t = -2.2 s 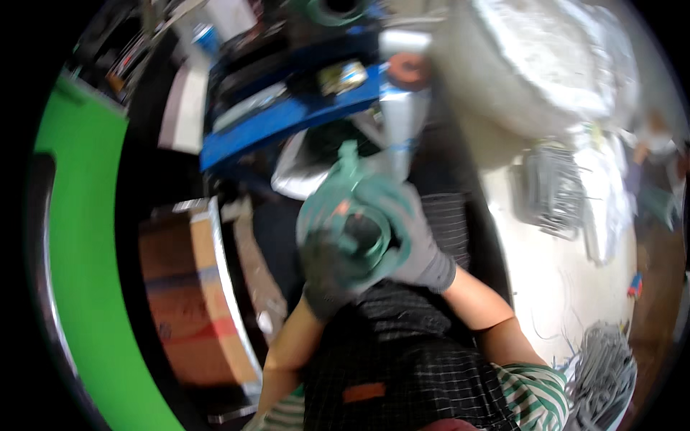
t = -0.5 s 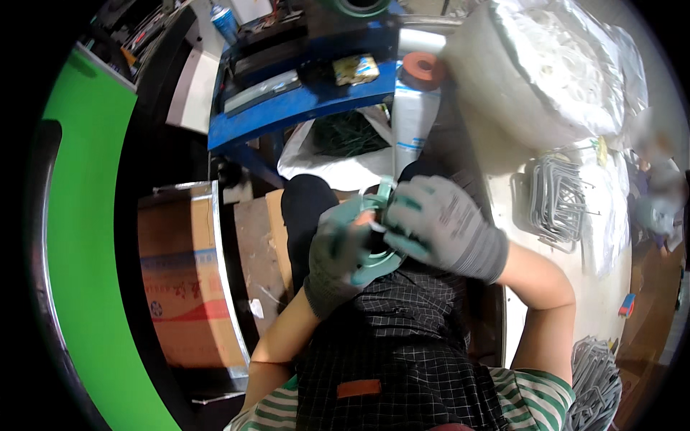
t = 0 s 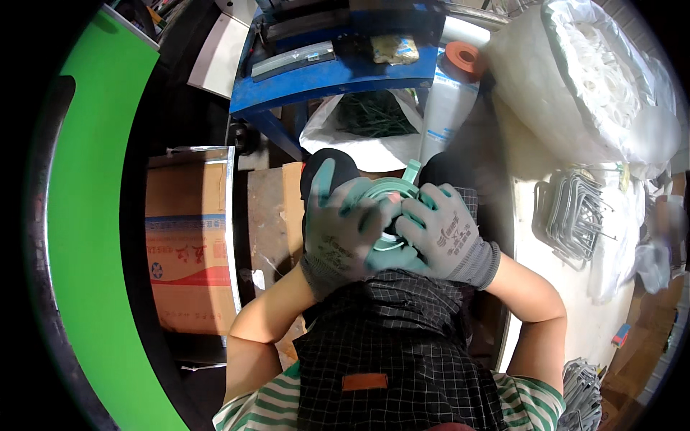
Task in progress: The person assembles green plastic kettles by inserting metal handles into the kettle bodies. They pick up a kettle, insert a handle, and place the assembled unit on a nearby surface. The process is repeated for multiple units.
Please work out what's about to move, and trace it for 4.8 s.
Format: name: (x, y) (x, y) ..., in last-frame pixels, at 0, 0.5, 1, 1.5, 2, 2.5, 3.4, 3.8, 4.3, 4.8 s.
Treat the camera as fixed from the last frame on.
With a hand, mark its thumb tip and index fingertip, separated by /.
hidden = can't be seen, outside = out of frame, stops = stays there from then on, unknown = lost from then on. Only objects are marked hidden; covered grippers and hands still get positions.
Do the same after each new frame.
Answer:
green plastic kettle body: (390, 224) (391, 215) (395, 223) (390, 224) (390, 224) (390, 224) (406, 229) (409, 230) (490, 191) (518, 108)
green plastic kettle body: outside outside outside outside outside outside hidden hidden outside (271, 159)
small barcode sticker: hidden hidden hidden (453, 134) (457, 133) (372, 157) (363, 181) (379, 171) hidden hidden
left hand: (395, 241)/(386, 209) (375, 202)/(371, 193) (384, 210)/(389, 183) (451, 133)/(455, 119) (458, 134)/(459, 125) (381, 161)/(379, 157) (347, 184)/(347, 183) (343, 194)/(326, 172) (444, 33)/outside (299, 230)/(267, 245)
right hand: (401, 255)/(400, 225) (394, 247)/(395, 234) (461, 141)/(464, 133) (455, 140)/(452, 135) (460, 137)/(457, 132) (490, 202)/(477, 194) (445, 329)/(483, 261) (471, 319)/(474, 268) (517, 304)/(524, 253) (557, 224)/(563, 171)

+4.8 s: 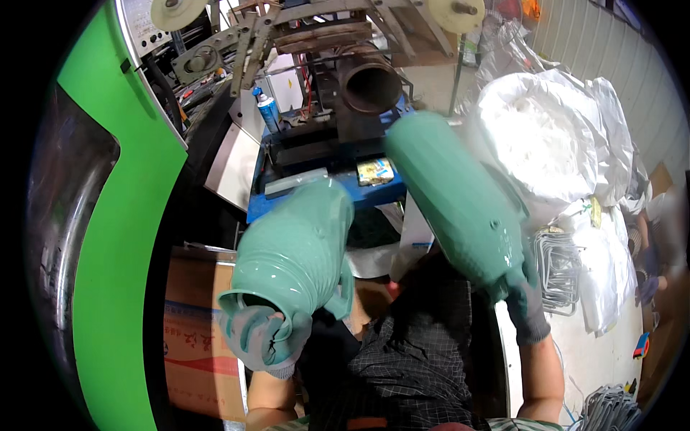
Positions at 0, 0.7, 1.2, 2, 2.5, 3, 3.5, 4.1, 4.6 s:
green plastic kettle body: (458, 203) (369, 86) (374, 91) stops
green plastic kettle body: (293, 259) (361, 326) (374, 327) (413, 318) (381, 325) (361, 348) (373, 349) (375, 340) (601, 254)
grey U-shaped handle: hidden hidden hidden (606, 218) (323, 206) (419, 223) (362, 262) (371, 258) hidden
left hand: (311, 309)/(290, 314) (366, 358)/(359, 344) (365, 358)/(353, 348) (421, 312)/(415, 265) (319, 256)/(327, 265) (366, 302)/(378, 292) (303, 312)/(304, 294) (342, 392)/(352, 366) (318, 284)/(352, 260)
right hand: (511, 277)/(515, 236) (396, 87)/(382, 86) (499, 266)/(500, 265) (578, 296)/(557, 288) (387, 360)/(395, 304) (407, 356)/(400, 324) (407, 297)/(392, 298) (413, 288)/(416, 276) (614, 325)/(612, 298)

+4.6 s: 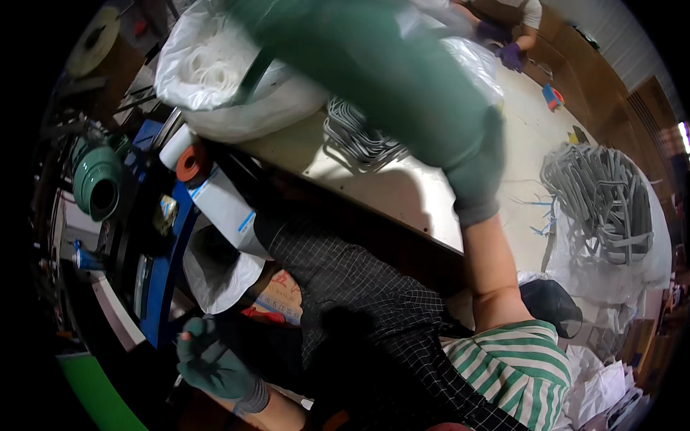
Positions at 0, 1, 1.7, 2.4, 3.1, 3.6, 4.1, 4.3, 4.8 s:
green plastic kettle body: (367, 70) outside stops
left hand: (188, 370)/(183, 330) (278, 294)/(286, 287) unknown
right hand: (495, 114)/(465, 90) (267, 335)/(254, 327) (282, 303)/(281, 301) (280, 299)/(273, 274) (282, 300)/(275, 276) (269, 306)/(266, 278) (269, 312)/(267, 290) (267, 314)/(266, 296) (273, 317)/(267, 303)

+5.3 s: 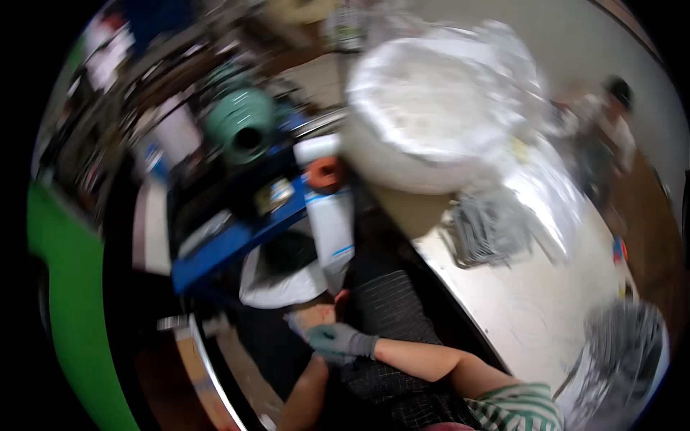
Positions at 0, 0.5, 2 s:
green plastic kettle body: hidden outside (313, 319)
right hand: (309, 340)/(307, 333) (340, 320)/(333, 316) (379, 299)/(384, 230)

